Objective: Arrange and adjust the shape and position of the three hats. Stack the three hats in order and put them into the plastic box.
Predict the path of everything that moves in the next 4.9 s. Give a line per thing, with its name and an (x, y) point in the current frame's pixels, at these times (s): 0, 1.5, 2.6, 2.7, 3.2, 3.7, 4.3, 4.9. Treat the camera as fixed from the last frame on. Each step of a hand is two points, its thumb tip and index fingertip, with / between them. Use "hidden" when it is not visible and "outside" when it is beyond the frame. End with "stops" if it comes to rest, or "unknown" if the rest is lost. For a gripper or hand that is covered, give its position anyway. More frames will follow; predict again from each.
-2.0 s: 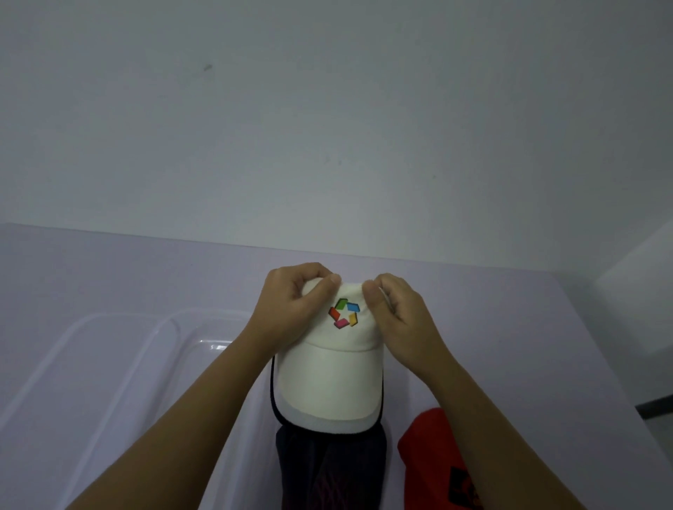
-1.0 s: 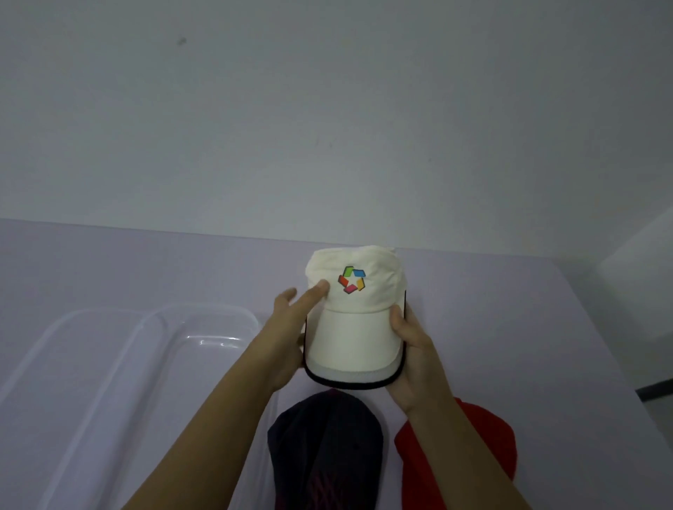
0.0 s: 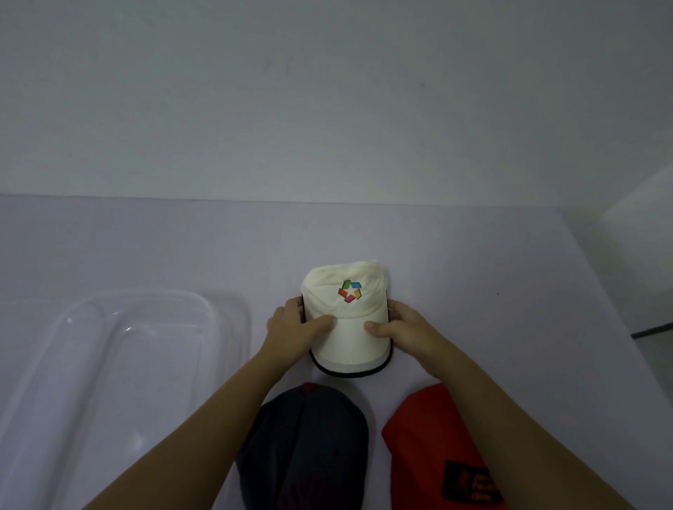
white cap with colorful star logo: (348, 318) (344, 314) (347, 302) stops
navy cap with maroon brim: (305, 461) (305, 461) (305, 461) (305, 461) (305, 461) (313, 469) (310, 479) (305, 488)
left hand: (338, 321)/(311, 302) (331, 257)/(332, 266) (320, 302)/(299, 277) (299, 316)/(284, 288) outside/(239, 475) outside/(273, 487) outside/(255, 487) outside/(255, 489)
right hand: (363, 325)/(364, 306) (366, 262)/(357, 263) (385, 323)/(386, 285) (385, 347)/(390, 304) outside/(355, 486) outside/(354, 489) (322, 489)/(332, 447) outside/(308, 477)

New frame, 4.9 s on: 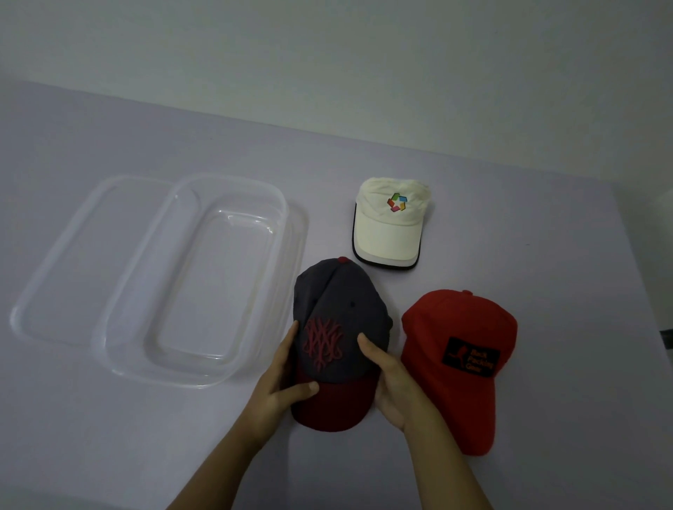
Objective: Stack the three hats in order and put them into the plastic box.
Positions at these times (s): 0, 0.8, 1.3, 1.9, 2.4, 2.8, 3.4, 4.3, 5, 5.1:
navy cap with maroon brim: (338, 341) (347, 310) (237, 275) (217, 287) (219, 290) (204, 293) (203, 300) stops
red cap with black patch: (460, 363) (460, 363) (460, 363) (460, 363) (460, 363) (460, 363) (460, 363) (436, 373) (260, 170) (204, 137)
left hand: (323, 392)/(304, 325) (300, 294)/(329, 301) (177, 241)/(188, 237) (180, 286)/(168, 260) (193, 307)/(171, 262) (179, 292)/(168, 248) (361, 313)/(349, 281) (456, 343)/(457, 331) (213, 118)/(240, 91) (154, 83)/(183, 54)
right hand: (350, 339)/(342, 328) (382, 299)/(343, 299) (206, 274)/(235, 253) (196, 286)/(221, 293) (209, 306)/(245, 287) (198, 304)/(236, 274) (434, 362)/(472, 342) (422, 403)/(475, 367) (248, 316)/(300, 273) (210, 302)/(251, 260)

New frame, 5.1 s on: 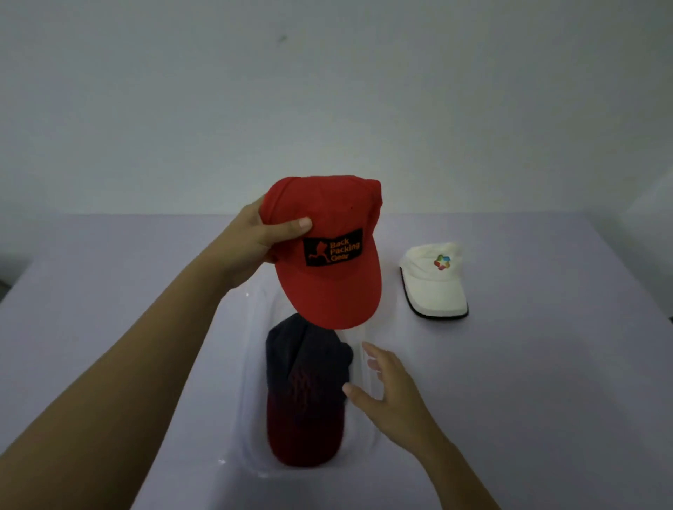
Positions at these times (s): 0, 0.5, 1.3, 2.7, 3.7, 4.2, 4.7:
white cap with colorful star logo: (433, 280) (433, 280) (433, 280) (433, 280) (433, 280) (436, 289) (447, 286)
navy cap with maroon brim: (306, 388) (298, 389) (292, 385) (298, 385) (295, 356) stops
red cap with black patch: (326, 249) (264, 242) (297, 299) (306, 311) stops
left hand: (312, 223)/(311, 196) (242, 219)/(241, 193) (290, 297)/(296, 271) (283, 337)/(281, 294) (421, 262)/(404, 247) (432, 258)/(422, 266) (429, 250)/(422, 259)
right hand: (344, 383)/(362, 338) (293, 376)/(323, 341) (301, 391)/(307, 334) (314, 366)/(346, 300) (451, 302)/(465, 288) (448, 306)/(453, 300) (468, 300)/(456, 289)

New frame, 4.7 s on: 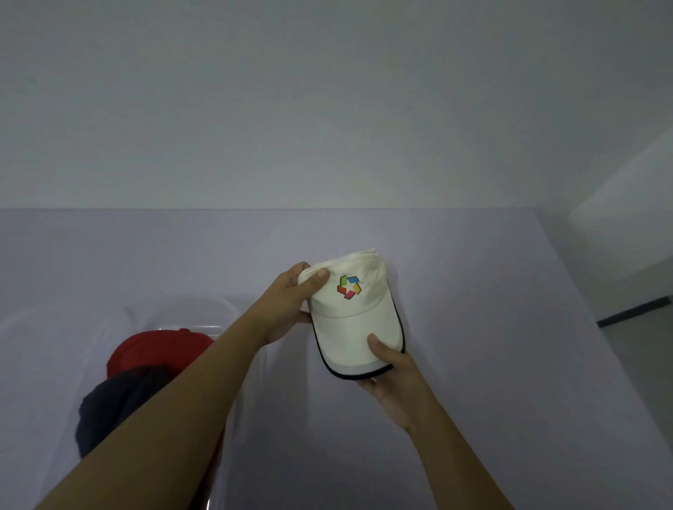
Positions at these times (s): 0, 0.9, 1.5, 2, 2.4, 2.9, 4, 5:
white cap with colorful star logo: (352, 313) (107, 255) (98, 252) (135, 317) (148, 327) (166, 324) (166, 319) (153, 326)
navy cap with maroon brim: (116, 412) (116, 412) (129, 456) (108, 479) (131, 474) stops
red cap with black patch: (158, 351) (158, 351) (126, 357) (90, 387) (104, 377) (104, 377) (143, 359) (148, 353)
left hand: (325, 271)/(321, 280) (25, 236)/(38, 216) (43, 246)/(6, 227) (93, 322)/(84, 294) (111, 338)/(105, 317) (126, 324)/(130, 325) (129, 343)/(131, 323) outside
right hand: (363, 343)/(362, 318) (82, 421)/(194, 328) (73, 442)/(167, 328) (44, 489)/(103, 350) (139, 366)/(150, 327) (200, 333)/(213, 316) (169, 358)/(197, 333) (131, 464)/(118, 398)

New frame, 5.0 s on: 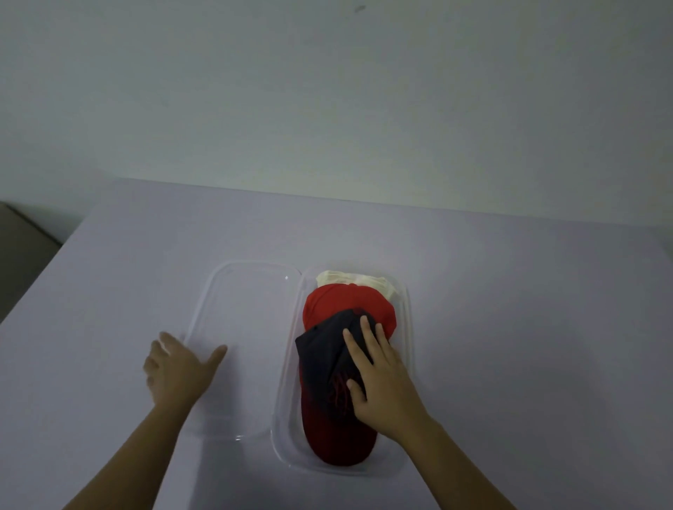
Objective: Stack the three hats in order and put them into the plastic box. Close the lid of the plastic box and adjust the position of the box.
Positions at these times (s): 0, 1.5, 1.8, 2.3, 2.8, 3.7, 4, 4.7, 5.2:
clear plastic lid: (238, 349) (345, 372) (346, 370) (346, 371) (348, 366) (346, 365) (348, 366) (347, 366) (346, 361)
left hand: (225, 350)/(165, 342) (307, 352)/(278, 327) (306, 345)/(291, 314) (307, 343)/(296, 314) (313, 346)/(300, 316) (310, 351)/(291, 315) (314, 287)/(298, 265) (322, 284)/(310, 261) (298, 349)/(272, 330)
right hand: (350, 375)/(346, 324) (386, 378)/(413, 352) (385, 371)/(412, 345) (385, 373)/(413, 347) (387, 372)/(412, 341) (385, 371)/(419, 346) (404, 305)/(418, 286) (382, 297)/(398, 273) (392, 363)/(420, 347)

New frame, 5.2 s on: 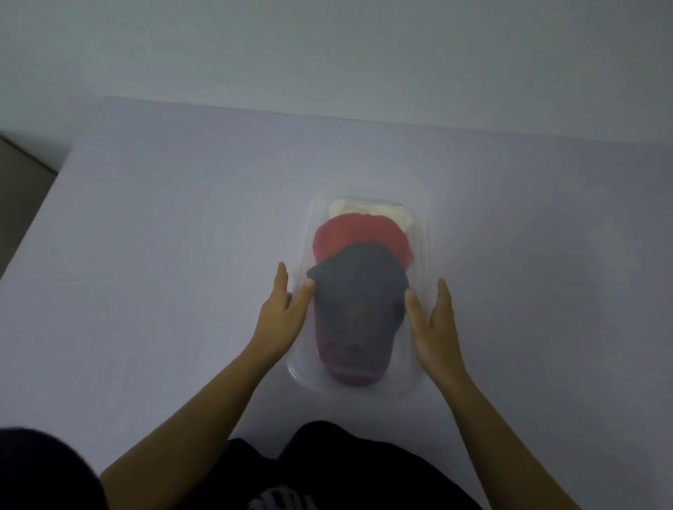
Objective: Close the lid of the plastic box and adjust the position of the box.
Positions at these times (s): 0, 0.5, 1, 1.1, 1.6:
white cap with colorful star logo: (370, 208) (393, 144) (411, 107) (413, 101) (414, 95)
navy cap with maroon brim: (357, 310) (379, 245) (397, 196) (400, 190) (401, 180)
red cap with black patch: (362, 231) (385, 166) (403, 126) (405, 121) (406, 114)
clear plastic box: (360, 298) (382, 234) (399, 187) (401, 180) (403, 171)
clear plastic lid: (360, 291) (382, 223) (400, 174) (402, 166) (405, 156)
left hand: (311, 280)/(284, 261) (335, 226)/(323, 223) (359, 176)/(349, 178) (361, 170)/(351, 173) (365, 151)/(341, 141)
right hand: (408, 294)/(437, 279) (423, 251)/(441, 240) (441, 194)/(455, 188) (442, 188)/(458, 183) (444, 175)/(467, 165)

